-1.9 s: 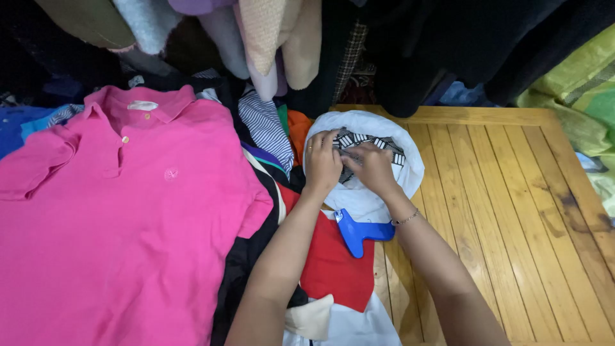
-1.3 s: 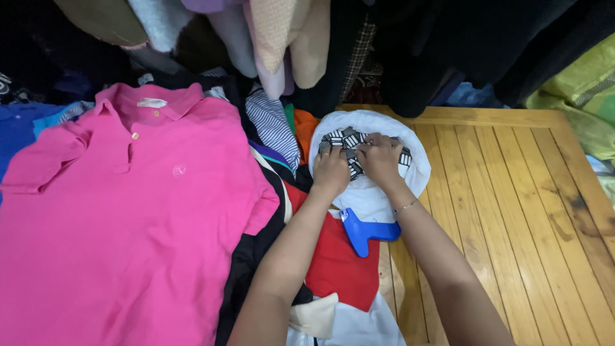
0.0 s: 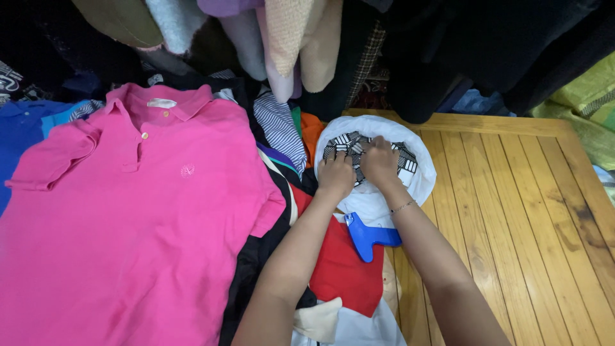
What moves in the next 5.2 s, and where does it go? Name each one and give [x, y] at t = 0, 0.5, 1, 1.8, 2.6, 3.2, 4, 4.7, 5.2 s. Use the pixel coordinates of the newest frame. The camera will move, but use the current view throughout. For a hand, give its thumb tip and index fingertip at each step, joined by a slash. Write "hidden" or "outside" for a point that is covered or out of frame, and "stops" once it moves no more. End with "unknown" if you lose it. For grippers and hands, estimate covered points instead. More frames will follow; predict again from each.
left hand: [353, 171]/[349, 159] [353, 172]/[349, 160] [353, 171]/[349, 160] [354, 173]/[350, 158] [353, 172]/[349, 160] [347, 161]/[339, 136] [350, 165]/[350, 143] [351, 169]/[346, 156] [350, 170]/[349, 154]
right hand: [366, 155]/[365, 151] [360, 155]/[361, 151] [360, 152]/[370, 145] [364, 149]/[373, 146] [359, 151]/[367, 141] [357, 148]/[356, 145] [365, 148]/[356, 130] [354, 155]/[357, 152] [359, 150]/[362, 145]

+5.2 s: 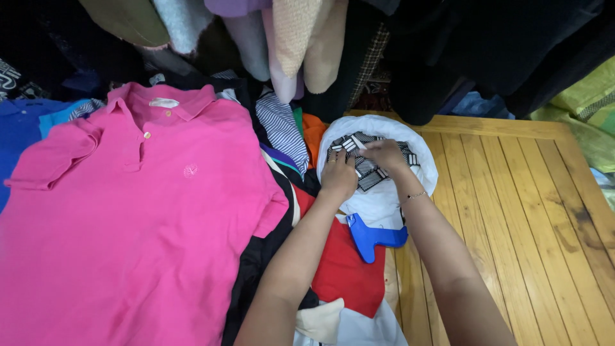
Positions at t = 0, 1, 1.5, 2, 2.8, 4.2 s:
left hand: [353, 171]/[352, 156] [358, 167]/[369, 154] [353, 163]/[358, 158] [353, 165]/[360, 150] [346, 156]/[351, 138] [368, 170]/[363, 148]
right hand: [361, 152]/[364, 147] [407, 181]/[407, 175] [399, 154]/[397, 148] [406, 178]/[407, 172] [400, 178]/[401, 168] [374, 161]/[378, 147]

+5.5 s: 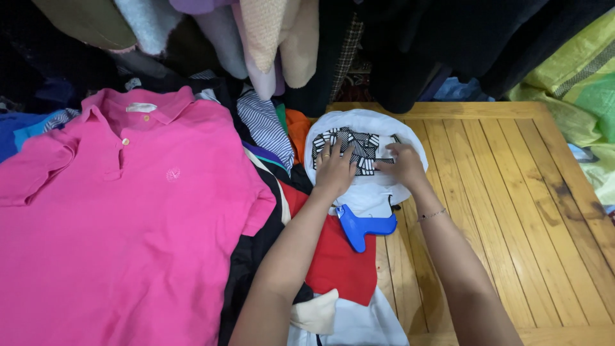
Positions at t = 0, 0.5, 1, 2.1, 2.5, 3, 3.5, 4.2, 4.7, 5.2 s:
pink polo shirt: [120, 222] [120, 222] [120, 222] [120, 222] [120, 222] [120, 222] [120, 222] [120, 222] [157, 229] [169, 223]
left hand: [354, 163]/[353, 147] [350, 161]/[354, 156] [350, 160]/[355, 141] [361, 169]/[363, 158] [360, 168]/[362, 156] [360, 170]/[361, 155] [344, 160]/[346, 134] [299, 157]/[304, 136] [119, 193]/[119, 175] [16, 218]/[15, 208]
right hand: [374, 167]/[386, 149] [383, 146]/[389, 138] [398, 156]/[396, 148] [374, 162]/[385, 144] [389, 159]/[398, 149] [408, 157]/[415, 145] [357, 157]/[352, 146] [304, 180]/[301, 178] [241, 202]/[242, 202] [219, 187]/[220, 191]

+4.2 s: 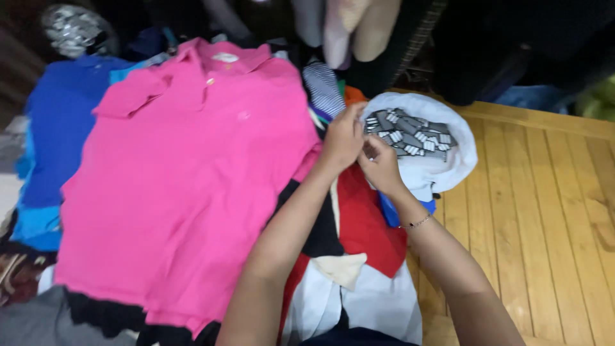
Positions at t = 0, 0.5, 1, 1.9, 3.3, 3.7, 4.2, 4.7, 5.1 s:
pink polo shirt: [187, 178] [214, 170] [220, 171] [222, 179] [238, 167] [295, 173] [339, 191] [406, 171] [423, 219]
left hand: [358, 122]/[368, 103] [200, 121]/[204, 106] [115, 131]/[115, 122] [106, 113]/[101, 115] [110, 88]/[111, 71] [213, 117]/[206, 88] [274, 130]/[273, 103] [327, 93]/[322, 88] [321, 199]/[326, 185]
right hand: [357, 146]/[355, 143] [299, 151]/[298, 154] [282, 135]/[282, 138] [260, 140]/[268, 146] [379, 140]/[385, 150] [458, 150]/[463, 155] [534, 177]/[538, 180] outside outside

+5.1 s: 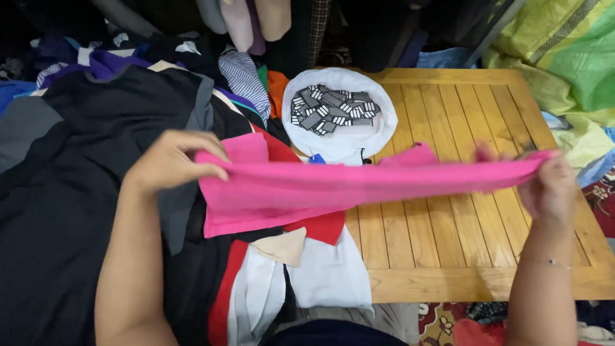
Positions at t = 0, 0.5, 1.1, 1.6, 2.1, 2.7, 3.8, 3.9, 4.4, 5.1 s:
pink polo shirt: [346, 185] [351, 225] [352, 226] [352, 226] [352, 226] [352, 226] [352, 225] [353, 224] [357, 198] [350, 203]
white plastic bag of striped tags: [338, 113] [338, 113] [335, 104] [338, 88] [337, 91] [331, 97] [337, 94] stops
blue tagging gun: [318, 160] [318, 160] [318, 160] [318, 160] [329, 162] [345, 93] [347, 100] stops
left hand: [229, 181]/[232, 166] [276, 208]/[284, 191] [310, 149]/[305, 125] [310, 122]/[309, 97] [312, 130]/[317, 109] [315, 138]/[318, 131] [317, 198]/[320, 178] [321, 196]/[323, 178] [325, 144]/[327, 126] [351, 147]/[350, 146]
right hand: [545, 162]/[538, 158] [443, 212]/[449, 211] [339, 136]/[352, 116] [343, 112]/[358, 90] [339, 174]/[328, 146] [351, 108]/[353, 80] [399, 214]/[386, 173] [396, 212]/[387, 180] [408, 130]/[405, 121] [357, 133]/[355, 127]

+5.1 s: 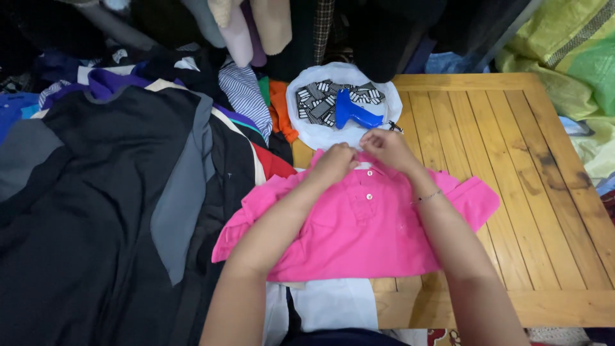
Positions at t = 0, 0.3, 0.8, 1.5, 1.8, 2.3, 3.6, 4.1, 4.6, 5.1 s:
blue tagging gun: [353, 111] [353, 111] [353, 111] [351, 109] [349, 110] [357, 104] [365, 118] [380, 117] [408, 136] [390, 170]
small striped clothing tag: hidden hidden hidden hidden hidden [315, 103] [341, 107] [358, 112] [386, 132] [369, 166]
left hand: [356, 162]/[356, 160] [356, 169]/[356, 166] [360, 166]/[361, 150] [352, 133]/[353, 134] [321, 111]/[315, 105] [317, 101]/[318, 96] [343, 102]/[348, 93] [347, 100]/[346, 81] [358, 169]/[357, 164] [358, 160]/[361, 144]
right hand: [363, 147]/[360, 142] [361, 147]/[360, 145] [366, 143]/[364, 141] [362, 121]/[364, 104] [353, 122]/[357, 99] [359, 113]/[369, 99] [341, 119]/[348, 118] [369, 114]/[366, 110] [402, 125]/[388, 127] [380, 161]/[374, 168]

